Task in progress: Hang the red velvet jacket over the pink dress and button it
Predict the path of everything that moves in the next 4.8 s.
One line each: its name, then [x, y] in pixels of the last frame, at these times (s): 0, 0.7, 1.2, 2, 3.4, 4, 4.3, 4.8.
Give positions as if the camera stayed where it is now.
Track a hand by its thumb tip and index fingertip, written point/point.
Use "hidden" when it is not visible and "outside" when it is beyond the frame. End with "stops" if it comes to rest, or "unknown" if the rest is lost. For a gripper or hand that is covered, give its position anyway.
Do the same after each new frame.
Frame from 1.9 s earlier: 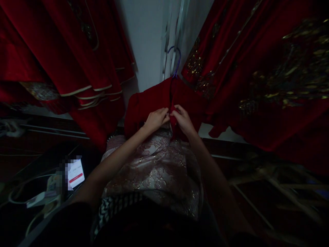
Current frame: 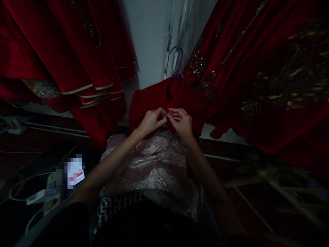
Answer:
left hand: [166, 118]/[167, 116] [161, 115]/[163, 116] [164, 125]/[167, 120] [186, 144]/[191, 135] [153, 123]/[150, 117] [153, 119]/[151, 116] [151, 119]/[151, 117] [154, 121]/[153, 119]
right hand: [169, 115]/[168, 110] [169, 131]/[177, 123] [183, 128]/[185, 122] [201, 125]/[200, 122] [162, 133]/[159, 128] [155, 119]/[154, 117] stops

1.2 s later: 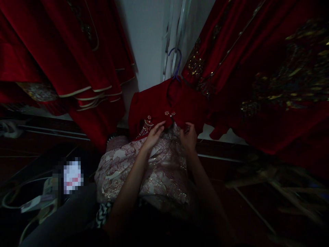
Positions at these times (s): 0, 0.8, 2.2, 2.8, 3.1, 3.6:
left hand: [164, 127]/[167, 122] [187, 146]/[192, 137] [153, 125]/[149, 119] [153, 121]/[151, 118] [151, 121]/[150, 119] [153, 123]/[152, 121]
right hand: [183, 130]/[185, 124] [202, 127]/[201, 123] [162, 135]/[159, 130] [155, 121]/[153, 119] stops

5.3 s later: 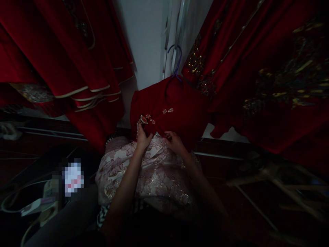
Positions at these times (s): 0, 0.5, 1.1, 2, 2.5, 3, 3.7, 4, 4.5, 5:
left hand: [151, 132]/[141, 121] [149, 129]/[144, 121] [162, 138]/[157, 131] [160, 137]/[158, 135] stops
right hand: [165, 138]/[164, 134] [171, 138]/[172, 135] [171, 136]/[175, 131] [163, 135]/[163, 133] [162, 136]/[161, 133] [163, 136]/[160, 134] [162, 135]/[160, 133] [162, 135]/[161, 133] [176, 134]/[173, 132] [169, 138]/[166, 136]

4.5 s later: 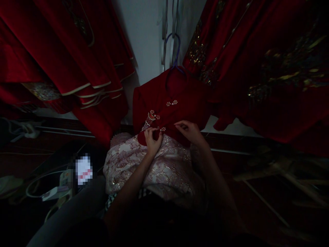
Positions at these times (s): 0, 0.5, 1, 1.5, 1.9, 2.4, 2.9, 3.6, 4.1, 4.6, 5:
red velvet jacket: [170, 106] [170, 106] [170, 106] [172, 106] [172, 105] [173, 105] [173, 105] [174, 106] [175, 107] [176, 109] [171, 90]
left hand: [160, 133]/[158, 130] [162, 132]/[160, 130] [162, 133]/[160, 131] [164, 129]/[164, 130] [156, 115]/[157, 114] [158, 114]/[156, 117] [154, 113]/[156, 114] [171, 109]/[170, 108] [174, 106]/[175, 104] [168, 98]/[169, 89] [137, 86]/[138, 81]
right hand: [177, 127]/[174, 125] [170, 131]/[167, 129] [166, 133]/[164, 129] [168, 134]/[168, 129] [173, 134]/[173, 131] [172, 134]/[172, 131] [173, 134]/[174, 131] [175, 141]/[179, 139] [176, 141]/[177, 135] [170, 89]/[178, 85] [198, 89]/[199, 87]

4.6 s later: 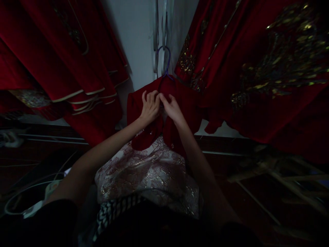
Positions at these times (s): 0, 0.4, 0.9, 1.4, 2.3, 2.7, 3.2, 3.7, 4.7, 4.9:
red velvet jacket: [164, 115] [160, 98] [162, 102] [128, 126] stops
pink brocade dress: [152, 170] [152, 170] [152, 170] [148, 158] [155, 160] [153, 161] [152, 163] [150, 160] [151, 157] [151, 157]
left hand: [160, 104]/[161, 96] [130, 93]/[131, 88] unknown
right hand: [161, 96]/[169, 91] [188, 96]/[189, 94] [199, 102]/[197, 103] [196, 96]/[195, 97] [189, 112]/[189, 113] [203, 104]/[202, 103] [210, 103]/[210, 103] [195, 91]/[193, 91] stops

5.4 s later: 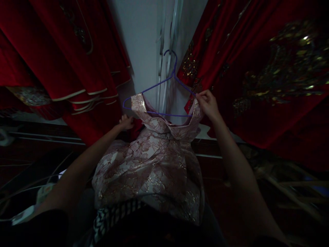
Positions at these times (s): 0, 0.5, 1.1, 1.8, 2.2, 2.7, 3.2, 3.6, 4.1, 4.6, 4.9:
red velvet jacket: [135, 130] [126, 126] [122, 120] [142, 116] [142, 117] [136, 117] [154, 105] [160, 105] [169, 109] [167, 109] [166, 109]
purple hanger: [170, 90] [170, 90] [170, 90] [171, 91] [170, 91] [167, 93] [170, 79] stops
left hand: [135, 126]/[134, 119] [131, 114]/[129, 112] [134, 92]/[132, 93] [159, 80]/[159, 80] [158, 88]/[155, 89] [152, 89]/[151, 90] [149, 93]/[148, 94] [151, 96]/[150, 95] [153, 98]/[152, 96] [153, 99]/[152, 97] [166, 119]/[168, 115]

